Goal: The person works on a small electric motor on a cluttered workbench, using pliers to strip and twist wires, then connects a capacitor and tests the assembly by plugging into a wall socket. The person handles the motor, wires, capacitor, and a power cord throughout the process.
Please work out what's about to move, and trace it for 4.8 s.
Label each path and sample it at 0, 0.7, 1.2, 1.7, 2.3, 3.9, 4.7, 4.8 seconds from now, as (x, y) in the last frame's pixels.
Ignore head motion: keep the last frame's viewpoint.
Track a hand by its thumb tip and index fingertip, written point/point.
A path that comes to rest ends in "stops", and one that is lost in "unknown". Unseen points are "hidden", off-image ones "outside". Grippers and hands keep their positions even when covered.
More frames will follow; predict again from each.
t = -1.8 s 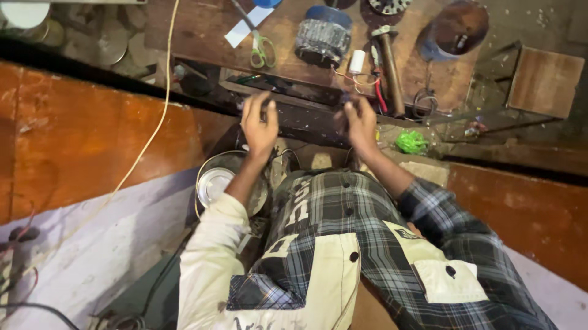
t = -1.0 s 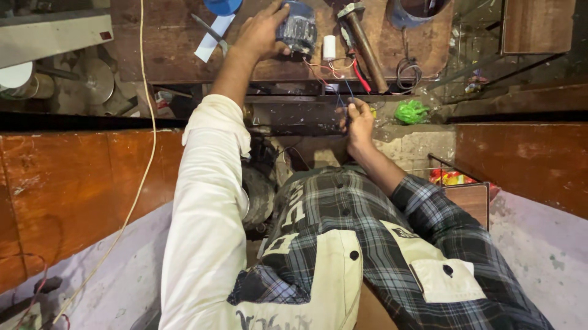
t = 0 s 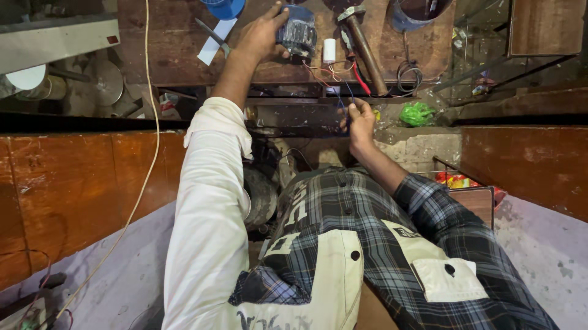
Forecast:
small blue and silver electric motor: (298, 32) (283, 35) stops
thin blue test wires: (347, 99) (327, 104) (324, 109) (313, 111) (315, 103) (315, 100) (312, 108) (312, 107)
black power cord with round white plug: outside outside outside outside (122, 318) outside outside outside
left hand: (284, 58)/(287, 9) (265, 57)/(241, 26) (51, 311)/(49, 313) unknown
right hand: (352, 105)/(350, 101) (337, 112)/(335, 103) (332, 117)/(326, 110) (325, 122)/(319, 114) (330, 117)/(325, 108) (326, 113)/(320, 106) (327, 122)/(322, 114) (327, 121)/(322, 113)

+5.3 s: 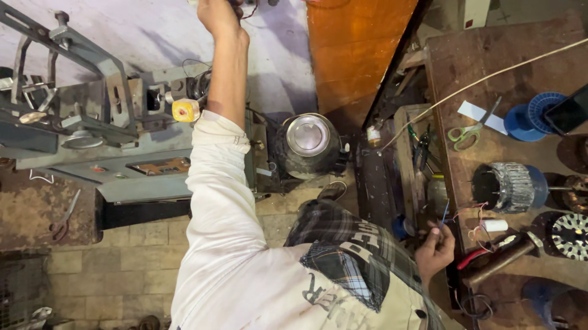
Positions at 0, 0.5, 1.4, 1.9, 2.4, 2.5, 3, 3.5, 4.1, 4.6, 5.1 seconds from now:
small blue and silver electric motor: (510, 187) (510, 187) (510, 187) (489, 191) (487, 197) (488, 196) (490, 191) stops
thin blue test wires: (444, 216) (443, 226) (455, 250) (443, 246) (437, 243) (436, 244) (433, 241) (431, 241) (433, 241) (441, 245) (439, 245)
left hand: outside outside (496, 184)/(534, 176) (476, 177)/(494, 173) (479, 181)/(495, 180) (478, 178)/(494, 176) (476, 178)/(491, 166) (476, 179)/(495, 170) (475, 178)/(495, 171) (474, 178)/(492, 169) (472, 176)/(489, 167)
right hand: (436, 229)/(441, 223) (436, 235)/(441, 231) (450, 253)/(450, 249) (437, 248)/(439, 244) (431, 246)/(433, 243) (430, 246)/(432, 243) (428, 246)/(430, 243) (428, 246)/(429, 242) (429, 247)/(430, 243) (436, 250)/(438, 246) (435, 250)/(436, 246)

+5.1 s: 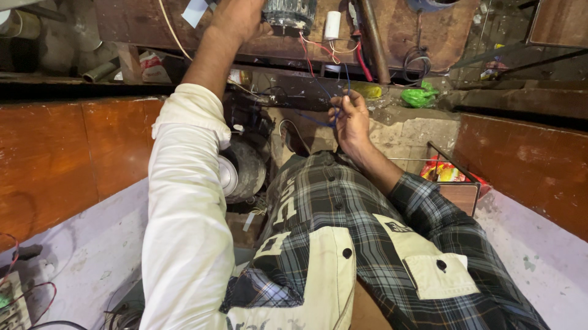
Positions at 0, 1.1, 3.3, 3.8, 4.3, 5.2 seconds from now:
thin blue test wires: (345, 88) (344, 88) (342, 84) (340, 84) (337, 81) (322, 100)
black power cord with round white plug: (55, 324) (55, 324) (55, 324) (55, 324) (55, 324) outside
right hand: (347, 96)/(345, 91) (347, 96)/(345, 91) (345, 93)/(342, 89) (343, 93)/(340, 89) (341, 90)/(339, 86) (337, 93)/(337, 105)

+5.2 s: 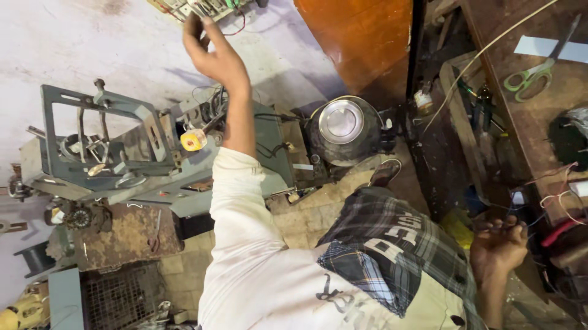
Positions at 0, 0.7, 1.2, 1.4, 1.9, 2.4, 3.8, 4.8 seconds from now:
thin blue test wires: (507, 211) (544, 225) (509, 204) (499, 207) (502, 199) (531, 198) outside (383, 197)
black power cord with round white plug: (222, 95) (262, 37) (269, 85) stops
thick beige cable: hidden hidden hidden hidden hidden hidden (367, 112) (369, 125)
left hand: (210, 20)/(194, 13) (293, 51)/(280, 48) (502, 231)/(509, 213) (495, 223)/(498, 216) (482, 219)/(476, 223) (500, 205)/(510, 213) (408, 116)/(414, 115) (398, 180)/(401, 170)
right hand: (523, 224)/(513, 229) (534, 243)/(539, 238) (514, 235)/(521, 223) (528, 236)/(534, 224) (538, 180)/(536, 183) (465, 246)/(461, 230) (571, 244)/(571, 234) (428, 154)/(438, 139)

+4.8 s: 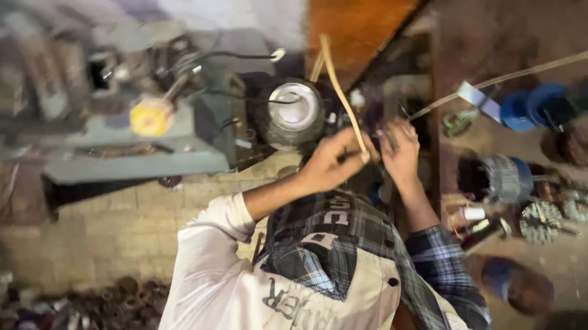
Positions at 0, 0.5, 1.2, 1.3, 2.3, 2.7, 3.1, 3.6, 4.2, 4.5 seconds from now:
thin blue test wires: (334, 171) (228, 113) (180, 100) hidden hidden hidden hidden hidden hidden hidden
long cream power cord with white plug: (478, 86) (478, 86) (478, 86) (478, 86) (439, 125) (435, 175) (430, 190) (464, 187) (510, 198) (521, 200)
thick beige cable: (340, 92) (276, 79) (151, 58) stops
left hand: (368, 153)/(372, 143) (78, 80)/(99, 94) (322, 136)/(318, 116) (344, 129)/(340, 109) (361, 137)/(362, 151) (337, 89)/(335, 94) (322, 55)/(313, 54) outside (358, 234)/(373, 218) (325, 234)/(343, 219)
right hand: (378, 133)/(390, 119) (311, 175)/(306, 164) (347, 180)/(350, 174) (349, 181)/(352, 175) (377, 160)/(368, 157) (402, 186)/(389, 188) (399, 185)/(395, 188) (402, 189)/(402, 182) (387, 191)/(385, 187) (383, 188)/(380, 182)

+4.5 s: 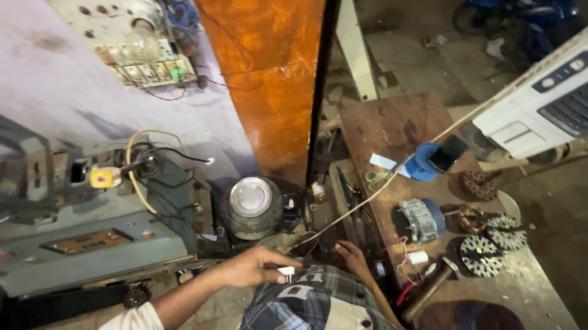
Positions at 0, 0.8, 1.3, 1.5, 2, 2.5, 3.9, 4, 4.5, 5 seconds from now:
long cream power cord with white plug: (386, 183) (298, 149) (295, 105) (297, 109) (384, 156) stops
white cylindrical capacitor with leads: (417, 258) (417, 258) (417, 258) (417, 258) (417, 258) (417, 258) (417, 258) (417, 258) (390, 234) (396, 240)
left hand: (284, 281)/(298, 264) (162, 48)/(136, 37) (151, 44)/(138, 32) (147, 44)/(141, 39) (212, 134)/(199, 119) (267, 202)/(267, 192) (362, 238)/(374, 233) (364, 239)/(381, 239) (368, 242)/(365, 238) (378, 248)/(376, 244)
right hand: (336, 243)/(333, 239) (337, 233)/(333, 232) (337, 236)/(335, 237) (336, 236)/(334, 237) (335, 239)/(332, 238) (321, 242)/(322, 240) (364, 250)/(371, 251) (361, 244)/(363, 244) (368, 243)/(367, 247) (376, 248)/(378, 249)

